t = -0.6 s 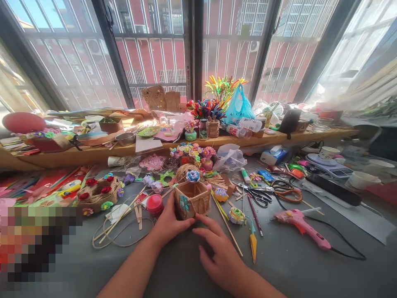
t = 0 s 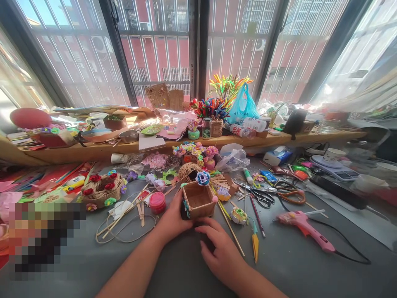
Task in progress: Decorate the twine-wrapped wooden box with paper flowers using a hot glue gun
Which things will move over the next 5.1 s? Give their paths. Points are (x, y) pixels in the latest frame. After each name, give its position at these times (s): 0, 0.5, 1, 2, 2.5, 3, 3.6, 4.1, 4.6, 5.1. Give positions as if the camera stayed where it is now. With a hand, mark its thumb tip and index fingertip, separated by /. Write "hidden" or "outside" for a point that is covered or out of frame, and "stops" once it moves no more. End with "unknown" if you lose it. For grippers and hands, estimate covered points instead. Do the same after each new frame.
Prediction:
length of jute twine: (126, 238) (126, 238) (126, 238) (126, 239) (115, 236) (147, 230) (156, 244) (190, 227) (159, 234) (182, 252)
left hand: (193, 222)/(188, 186) (186, 229)/(181, 200) (121, 212)/(123, 213) (121, 211)/(121, 210) (170, 199)/(169, 187) (170, 184)/(170, 189) (148, 173)/(157, 165) (172, 202)/(169, 182) outside/(206, 283) (152, 213)/(156, 216)
right hand: (205, 245)/(194, 233) (206, 243)/(202, 247) (201, 252)/(195, 254) (201, 258)/(196, 261) (207, 249)/(202, 250) (206, 252)/(202, 253) (204, 253)/(195, 244) (173, 235)/(162, 238) (147, 272)/(149, 286) (185, 263)/(168, 253)

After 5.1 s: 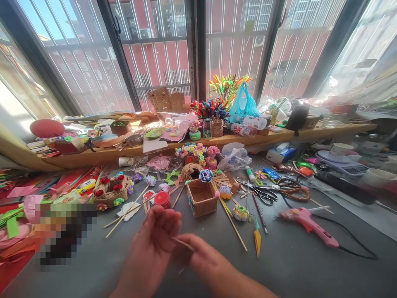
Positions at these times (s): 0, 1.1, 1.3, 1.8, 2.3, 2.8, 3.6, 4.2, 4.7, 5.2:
twine-wrapped wooden box with flowers: (202, 197) (202, 197) (202, 197) (202, 197) (202, 196) (195, 199) (205, 209) (200, 212) (197, 202) (199, 203)
length of jute twine: (181, 243) (195, 214) (155, 230) (168, 240) (190, 238) (191, 236) (146, 225) (199, 247) (195, 242) (192, 237)
left hand: (157, 211)/(159, 214) (146, 220)/(131, 242) (216, 286)/(215, 242) (225, 247)/(223, 274) (202, 208)/(190, 180) (174, 200)/(185, 181) (187, 196)/(189, 190) (197, 217)/(191, 211) (202, 221)/(194, 218) (193, 215)/(195, 198)
right hand: (187, 256)/(172, 248) (254, 236)/(251, 245) (228, 263)/(223, 268) (230, 239)/(217, 234) (235, 217)/(232, 227) (230, 217)/(224, 224) (221, 215)/(221, 211) (230, 210)/(225, 212) (227, 211)/(223, 216) (224, 197)/(224, 205)

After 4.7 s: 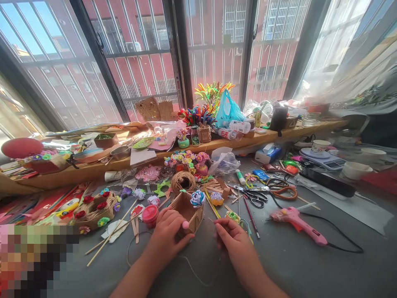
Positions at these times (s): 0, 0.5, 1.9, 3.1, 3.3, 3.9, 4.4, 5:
twine-wrapped wooden box with flowers: (187, 214) (189, 215) (187, 227) (187, 213) (187, 213) (186, 215) (192, 216) (191, 222)
length of jute twine: (185, 260) (182, 254) (163, 249) (167, 255) (169, 255) (169, 260) (169, 267) (171, 253)
left hand: (192, 234)/(184, 231) (181, 229)/(183, 210) (198, 212)/(204, 209) (193, 197)/(187, 192) (191, 197)/(185, 192) (189, 197)/(184, 191) (192, 202)/(189, 195) (187, 204)/(186, 194)
right hand: (216, 221)/(214, 226) (212, 206)/(215, 213) (203, 204)/(200, 213) (206, 213)/(201, 214) (208, 218)/(201, 212) (197, 229)/(192, 222) (199, 238)/(188, 222) (189, 259)/(178, 251)

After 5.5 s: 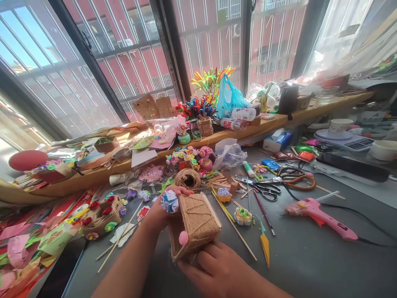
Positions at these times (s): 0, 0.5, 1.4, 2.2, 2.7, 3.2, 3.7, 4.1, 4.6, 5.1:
twine-wrapped wooden box with flowers: (192, 224) (183, 219) (210, 205) (214, 207) (217, 203) (223, 207) stops
length of jute twine: (172, 267) (185, 266) (201, 250) (214, 272) (215, 271) (221, 265) (214, 267) (205, 256) stops
pink hot glue gun: (318, 214) (318, 214) (318, 214) (318, 214) (318, 214) (318, 214) (315, 211) (320, 207) (250, 202) (248, 201)
left hand: (182, 206)/(179, 198) (185, 201)/(186, 194) (207, 190)/(210, 182) (207, 215)/(207, 218) (209, 214)/(211, 216) (213, 215)/(215, 215) (210, 215)/(210, 219) (203, 212)/(201, 216) stops
right hand: (191, 269)/(178, 262) (216, 248)/(211, 245) (215, 213)/(213, 202) (221, 209)/(223, 204) (217, 208)/(219, 212) (224, 213)/(225, 218) (327, 223)/(328, 211) (326, 222)/(320, 212) (251, 210)/(247, 212) (247, 210)/(246, 214)

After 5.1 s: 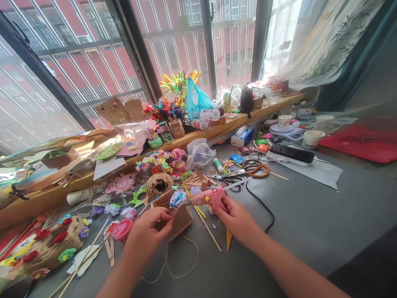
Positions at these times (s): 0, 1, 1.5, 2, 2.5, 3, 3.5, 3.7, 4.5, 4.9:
pink hot glue gun: (213, 199) (211, 200) (213, 199) (211, 199) (210, 197) (215, 198) (221, 198) (227, 206) (217, 212) (217, 213)
right hand: (211, 207)/(212, 211) (212, 206)/(216, 215) (213, 206)/(221, 216) (212, 204)/(219, 214) (212, 202)/(219, 214) (216, 205)/(221, 213) (220, 206)/(222, 210) (220, 214)/(219, 211) (211, 220)/(198, 206) (212, 222)/(201, 213)

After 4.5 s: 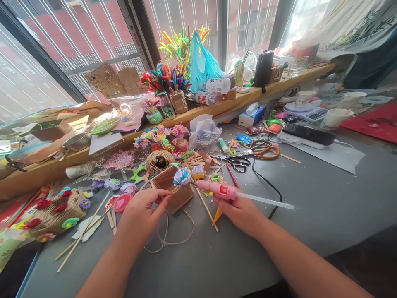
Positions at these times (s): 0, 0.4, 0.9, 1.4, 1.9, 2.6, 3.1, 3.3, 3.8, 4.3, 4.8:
length of jute twine: (165, 242) (165, 242) (165, 241) (165, 242) (165, 242) (165, 242) (165, 242) (165, 242) (166, 241) (173, 237) (174, 237)
pink hot glue gun: (220, 191) (218, 192) (219, 193) (220, 193) (219, 194) (214, 199) (217, 197) (217, 197) (213, 199) (211, 209) (210, 207)
right hand: (213, 198)/(200, 184) (213, 200)/(201, 192) (211, 202)/(198, 186) (212, 201)/(200, 191) (211, 203)/(199, 195) (209, 205)/(209, 212) (212, 203)/(206, 206) (211, 203)/(210, 210) (208, 205)/(213, 212) (207, 213)/(210, 220) (206, 211)/(211, 219)

